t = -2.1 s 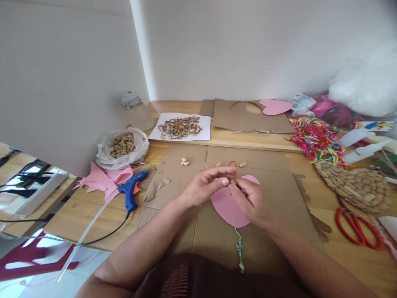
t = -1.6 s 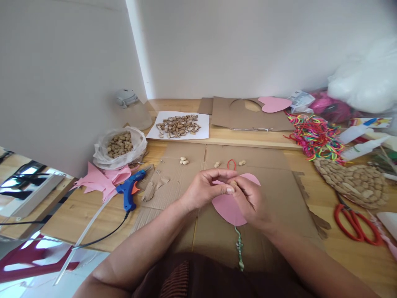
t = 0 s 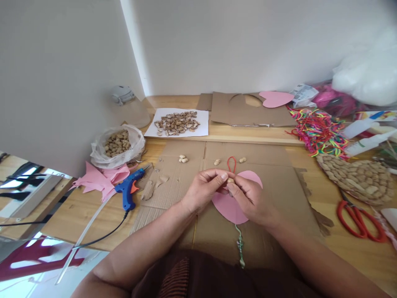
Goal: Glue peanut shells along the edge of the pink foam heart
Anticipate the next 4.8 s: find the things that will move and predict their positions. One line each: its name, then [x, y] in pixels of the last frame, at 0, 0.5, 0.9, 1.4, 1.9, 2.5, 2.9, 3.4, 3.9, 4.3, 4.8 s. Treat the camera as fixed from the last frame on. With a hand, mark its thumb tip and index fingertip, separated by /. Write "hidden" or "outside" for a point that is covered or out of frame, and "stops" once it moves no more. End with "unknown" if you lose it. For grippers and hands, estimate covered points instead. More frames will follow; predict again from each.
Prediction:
left hand: [231, 179]/[234, 175] [241, 195]/[241, 176] [230, 177]/[233, 175] [232, 181]/[236, 175] [238, 193]/[237, 174] [238, 191]/[237, 174] [238, 194]/[236, 171] [233, 184]/[233, 180] [233, 186]/[233, 182] [234, 181]/[232, 178] [233, 180]/[230, 178]
right hand: [229, 183]/[227, 192] [232, 188]/[238, 200] [228, 184]/[233, 196] [229, 183]/[236, 198] [229, 189]/[229, 201] [229, 188]/[227, 198] [231, 189]/[231, 198] [231, 185]/[235, 191] [227, 187]/[231, 196] [228, 184]/[230, 197] [227, 184]/[228, 194]

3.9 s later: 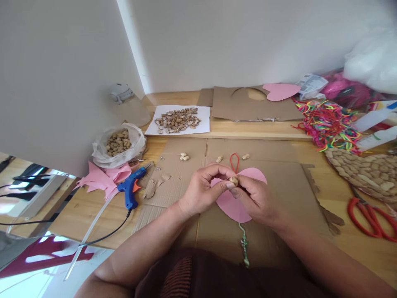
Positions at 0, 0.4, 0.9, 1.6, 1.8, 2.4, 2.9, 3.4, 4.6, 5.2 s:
left hand: [236, 184]/[236, 180] [237, 179]/[235, 176] [237, 178]/[233, 175] [242, 191]/[240, 172] [243, 189]/[242, 176] [242, 186]/[240, 175] [234, 175]/[234, 173] [234, 178]/[232, 174] [229, 179]/[232, 176] [230, 183]/[232, 181]
right hand: [230, 185]/[234, 195] [231, 182]/[233, 195] [230, 182]/[231, 192] [231, 183]/[233, 194] [231, 184]/[233, 193] [231, 181]/[234, 190] [229, 180]/[236, 193] [229, 181]/[233, 191] [230, 178]/[228, 177] [232, 182]/[232, 182]

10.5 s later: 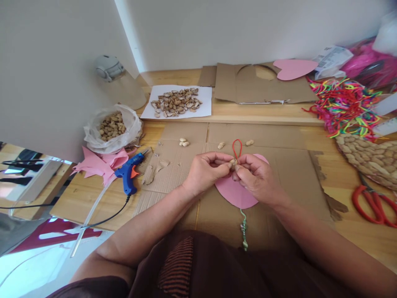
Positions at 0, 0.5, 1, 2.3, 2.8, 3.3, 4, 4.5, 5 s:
peanut in shell: [233, 165] [233, 164] [233, 162] [260, 147] [267, 139] stops
peanut shell half: hidden hidden hidden [224, 155] [228, 164] [232, 164] [208, 147] [195, 138] [195, 138]
left hand: [235, 165]/[233, 161] [235, 165]/[233, 161] [233, 160]/[232, 157] [228, 152]/[226, 150] [234, 162]/[236, 159] [236, 165]/[239, 160] [213, 146]/[216, 140] [185, 143]/[187, 136] [189, 149]/[191, 143]
right hand: [234, 168]/[236, 170] [235, 168]/[237, 169] [235, 163]/[237, 168] [257, 149]/[259, 144] [230, 160]/[229, 171] [233, 162]/[233, 171] [230, 169]/[225, 169] [231, 167]/[226, 166] [234, 163]/[236, 176]

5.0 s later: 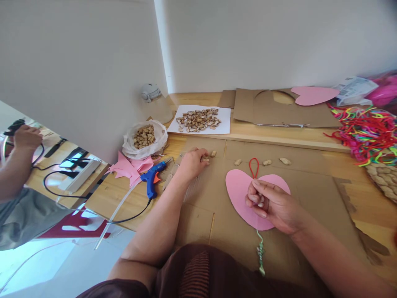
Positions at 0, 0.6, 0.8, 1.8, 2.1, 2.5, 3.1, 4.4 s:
peanut in shell: [204, 157] [251, 184] [255, 185] [257, 187] [258, 184] [259, 195] [254, 185] hidden
left hand: [206, 163]/[209, 157] [250, 187]/[251, 165] [255, 190]/[256, 168] [258, 187]/[262, 178] [257, 187]/[262, 181] [261, 200]/[265, 189] [256, 186]/[259, 183] [250, 176]/[254, 185]
right hand: [252, 181]/[254, 194] [251, 183]/[242, 171] [251, 187]/[238, 176] [251, 191]/[247, 195] [252, 189]/[249, 200] [251, 195]/[253, 203] [249, 190]/[252, 198] [242, 194]/[241, 201]

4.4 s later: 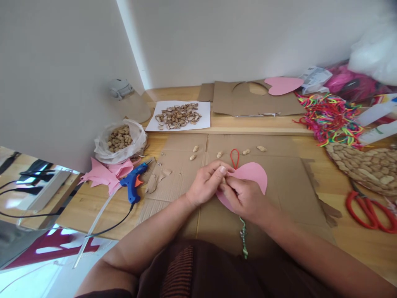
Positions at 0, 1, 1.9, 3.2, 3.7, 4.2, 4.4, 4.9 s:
peanut in shell: hidden [231, 169] [233, 174] [253, 156] [251, 160] stops
peanut shell half: hidden hidden [215, 208] [216, 223] [216, 181] [216, 151] stops
left hand: [228, 167]/[234, 175] [233, 172]/[230, 168] [227, 173]/[227, 172] [228, 213]/[225, 209] [211, 209]/[214, 215] [237, 170]/[233, 168] [242, 177]/[239, 177] [199, 158]/[199, 155]
right hand: [223, 185]/[223, 191] [233, 173]/[231, 173] [232, 175]/[232, 178] [255, 156]/[254, 160] [257, 187]/[265, 192] [269, 196]/[272, 207] [263, 189]/[264, 199] [249, 191]/[251, 197]

